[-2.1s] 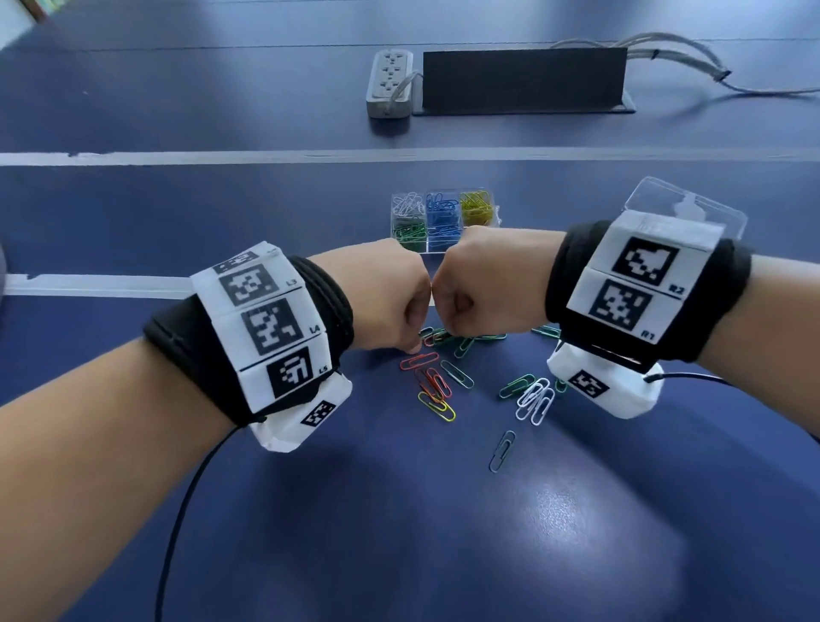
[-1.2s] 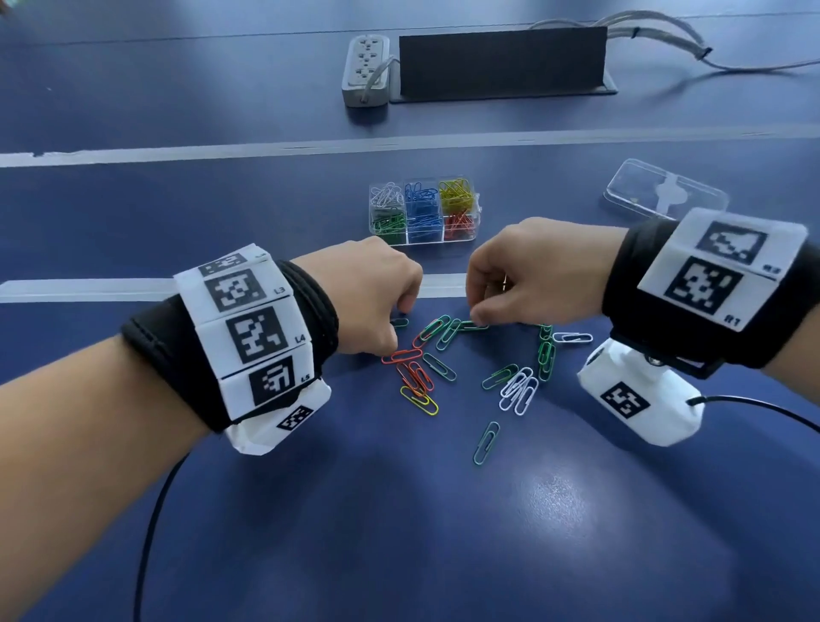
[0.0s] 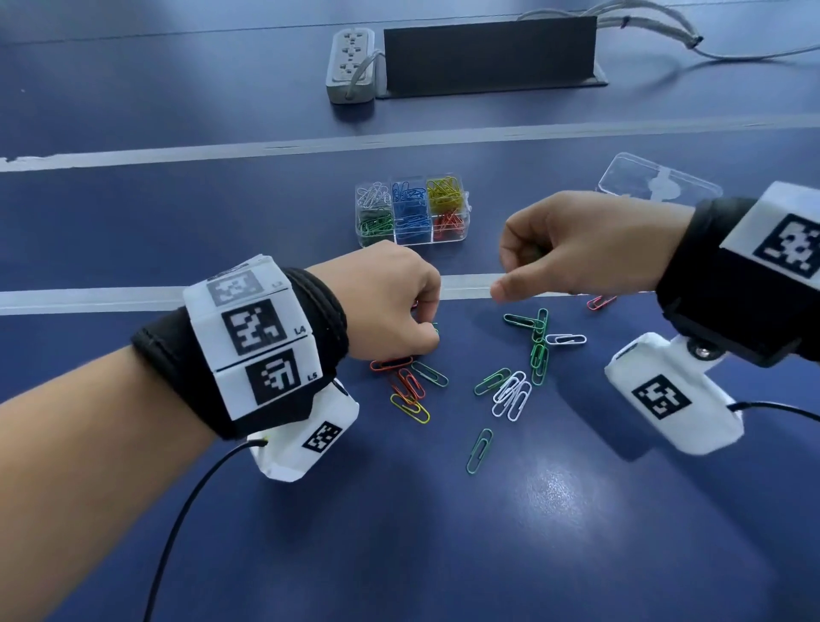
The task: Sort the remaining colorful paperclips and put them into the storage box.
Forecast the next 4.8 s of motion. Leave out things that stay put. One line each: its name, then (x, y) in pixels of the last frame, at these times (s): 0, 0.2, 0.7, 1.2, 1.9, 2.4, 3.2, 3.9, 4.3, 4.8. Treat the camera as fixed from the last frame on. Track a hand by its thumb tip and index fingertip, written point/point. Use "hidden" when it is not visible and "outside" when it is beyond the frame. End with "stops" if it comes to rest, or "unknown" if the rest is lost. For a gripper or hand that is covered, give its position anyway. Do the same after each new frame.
red paperclip: hidden hidden (399, 305) (399, 305) (399, 305) (399, 305) (399, 305) (404, 312) (403, 312) (396, 325)
left hand: (435, 326)/(425, 326) (430, 308)/(423, 303) (375, 222)/(400, 219) (379, 220)/(392, 193) (367, 205)/(381, 203) (353, 213)/(380, 213) (349, 223)/(374, 215) (397, 301)/(407, 300) (404, 302)/(407, 293) (395, 322)/(380, 318)
right hand: (487, 291)/(524, 280) (509, 316)/(535, 302) (499, 291)/(496, 305) (406, 191)/(378, 193) (380, 204)/(371, 163) (396, 172)/(383, 172) (377, 197)/(394, 182) (370, 195)/(369, 177) (359, 189)/(357, 176) (469, 271)/(457, 278)

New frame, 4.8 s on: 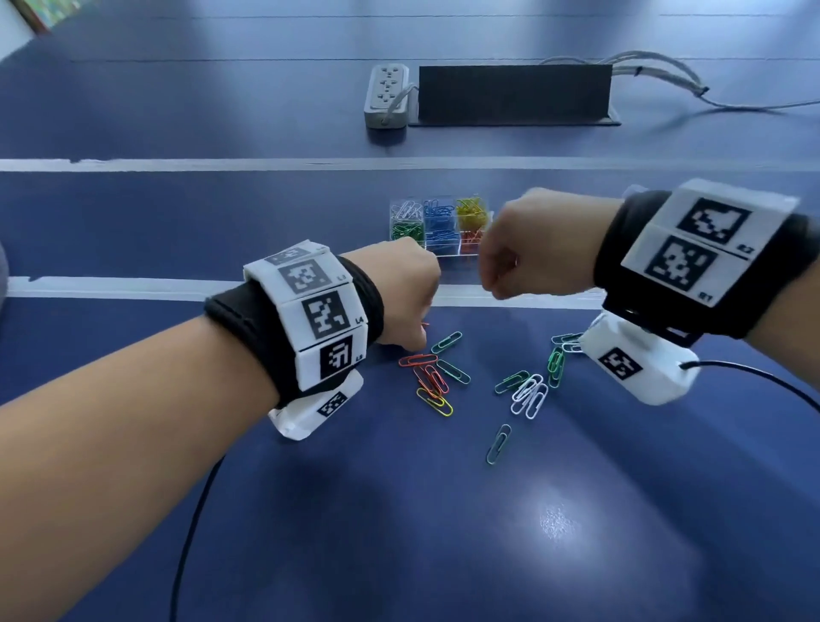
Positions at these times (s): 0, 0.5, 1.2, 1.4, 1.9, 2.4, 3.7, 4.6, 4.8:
red paperclip: (425, 383) (425, 383) (425, 383) (425, 383) (425, 383) (431, 383) (373, 385) (385, 389) (383, 396)
left hand: (424, 323)/(409, 319) (400, 302)/(412, 321) (418, 349)/(410, 347) (409, 341)/(410, 349) (415, 335)/(403, 347) (436, 367)/(443, 358) (481, 208)/(500, 208) (387, 398)/(387, 385) (386, 397)/(377, 392)
right hand: (495, 280)/(482, 286) (612, 313)/(587, 311) (465, 342)/(457, 354) (428, 371)/(423, 360) (460, 271)/(458, 275) (466, 212)/(440, 211) (532, 263)/(512, 256) (442, 320)/(430, 326) (451, 339)/(481, 329)

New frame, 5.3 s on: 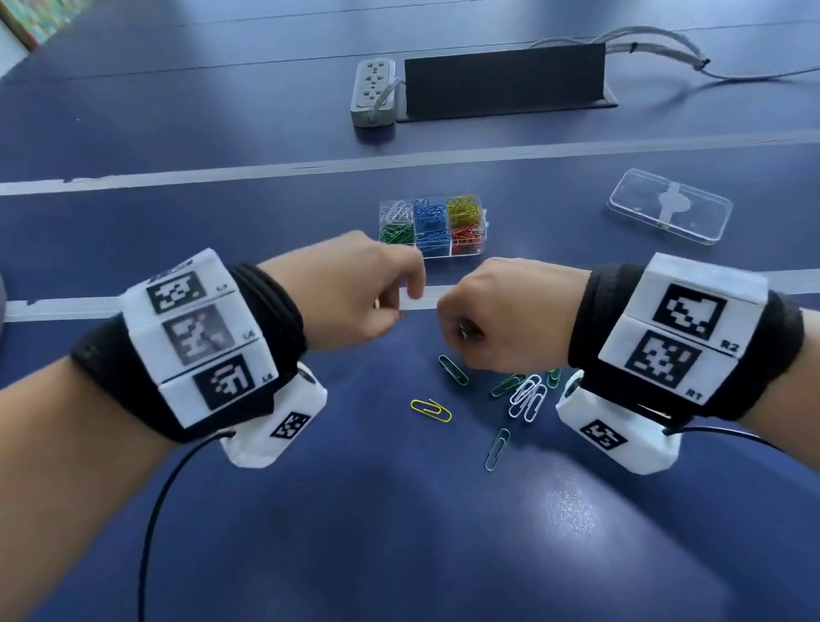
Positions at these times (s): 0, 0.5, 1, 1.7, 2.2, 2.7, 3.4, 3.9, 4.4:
left hand: (396, 308)/(419, 302) (465, 191)/(488, 206) (487, 212)/(501, 219) (430, 420)/(429, 413) (435, 319)/(453, 323) (468, 183)/(480, 191) (549, 362)/(526, 347) (533, 388)/(525, 381) (521, 385)/(527, 365)
right hand: (454, 333)/(443, 344) (450, 345)/(437, 348) (510, 293)/(512, 320) (491, 376)/(478, 369) (498, 381)/(507, 375) (587, 291)/(553, 315) (565, 338)/(570, 325) (569, 317)/(579, 330) (546, 318)/(563, 323)

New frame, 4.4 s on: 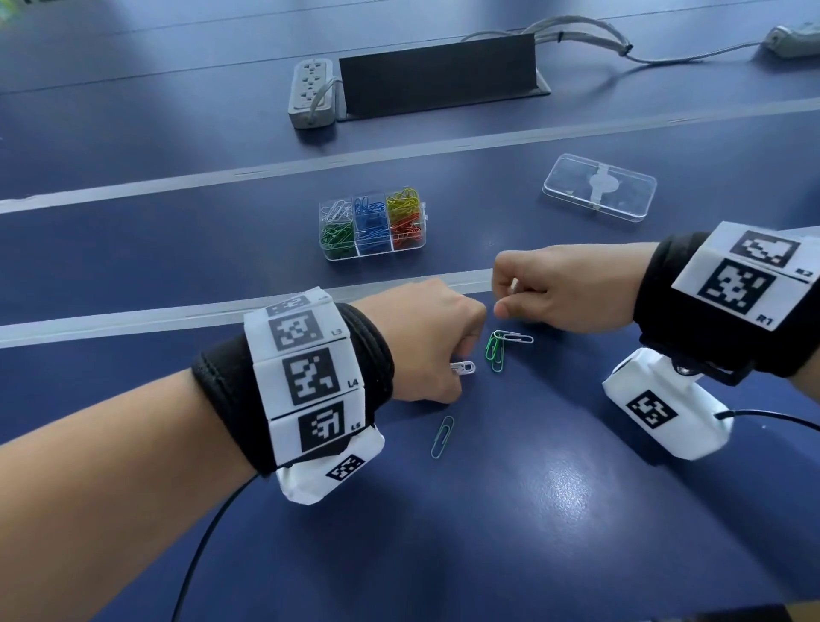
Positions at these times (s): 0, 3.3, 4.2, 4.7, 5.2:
right hand: (487, 304)/(502, 308) (351, 296)/(361, 289) (335, 217)/(332, 230) (342, 184)/(323, 214) (387, 216)/(376, 231)

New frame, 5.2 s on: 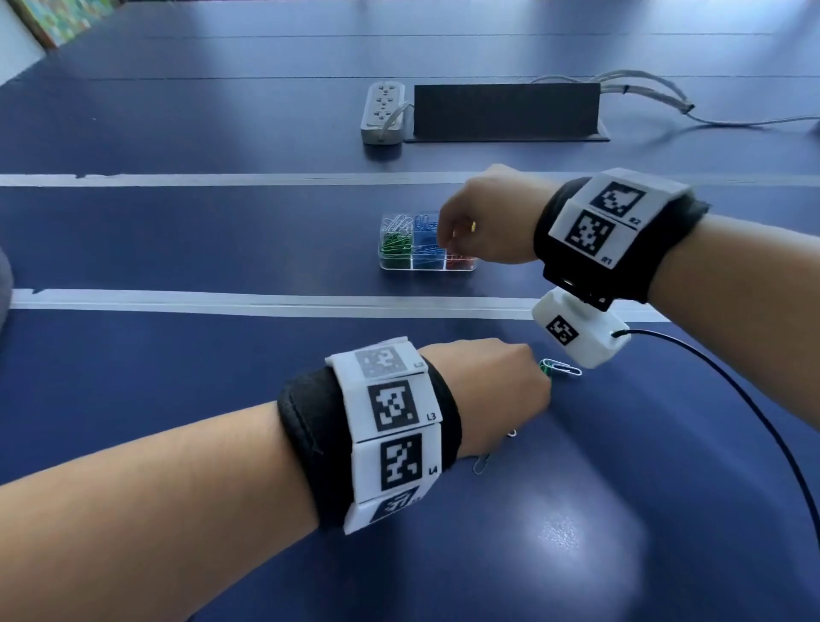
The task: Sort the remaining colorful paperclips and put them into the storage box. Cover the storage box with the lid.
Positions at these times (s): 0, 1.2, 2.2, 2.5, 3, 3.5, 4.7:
bunch of green paperclips: (544, 382) (544, 382) (544, 382) (544, 382) (544, 382) (544, 382) (530, 373)
left hand: (491, 404)/(490, 409) (385, 207)/(405, 213) (401, 215)/(431, 184) (408, 202)/(427, 181) (416, 209)/(421, 208) (394, 214)/(412, 207) (491, 441)/(488, 447)
right hand: (453, 236)/(439, 249) (512, 202)/(479, 213) (464, 215)/(459, 210) (470, 218)/(455, 213) (469, 217)/(454, 213) (468, 217)/(453, 214) (546, 361)/(558, 371)

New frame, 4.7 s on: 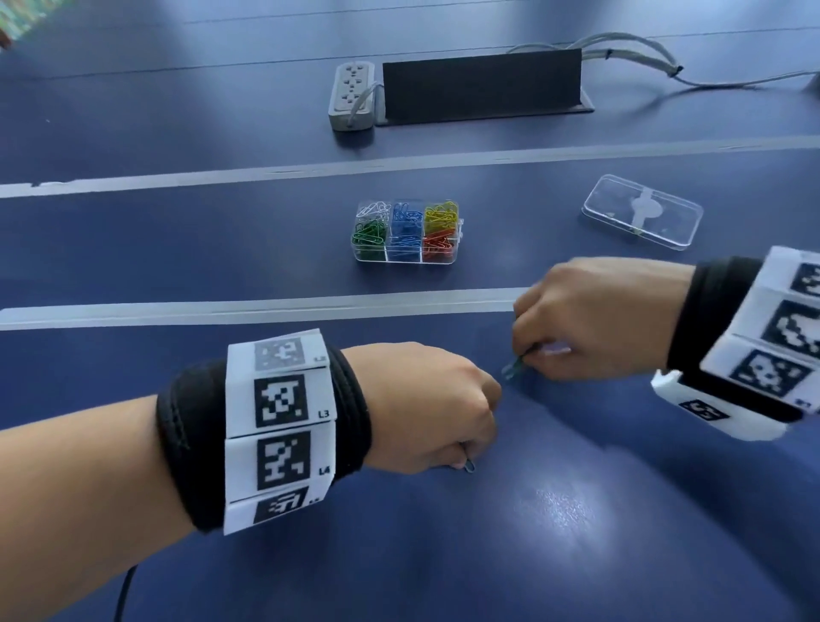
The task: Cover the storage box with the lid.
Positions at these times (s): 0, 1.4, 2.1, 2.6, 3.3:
clear plastic lid: (643, 212) hidden (630, 218) (410, 209) (411, 227)
left hand: (473, 444)/(472, 449) (352, 216)/(368, 216) (370, 269)/(367, 194) (371, 269)/(361, 213) (386, 270)/(369, 209)
right hand: (527, 356)/(542, 365) (414, 200)/(400, 208) (640, 263)/(641, 179) (434, 249)/(410, 185) (436, 258)/(406, 203)

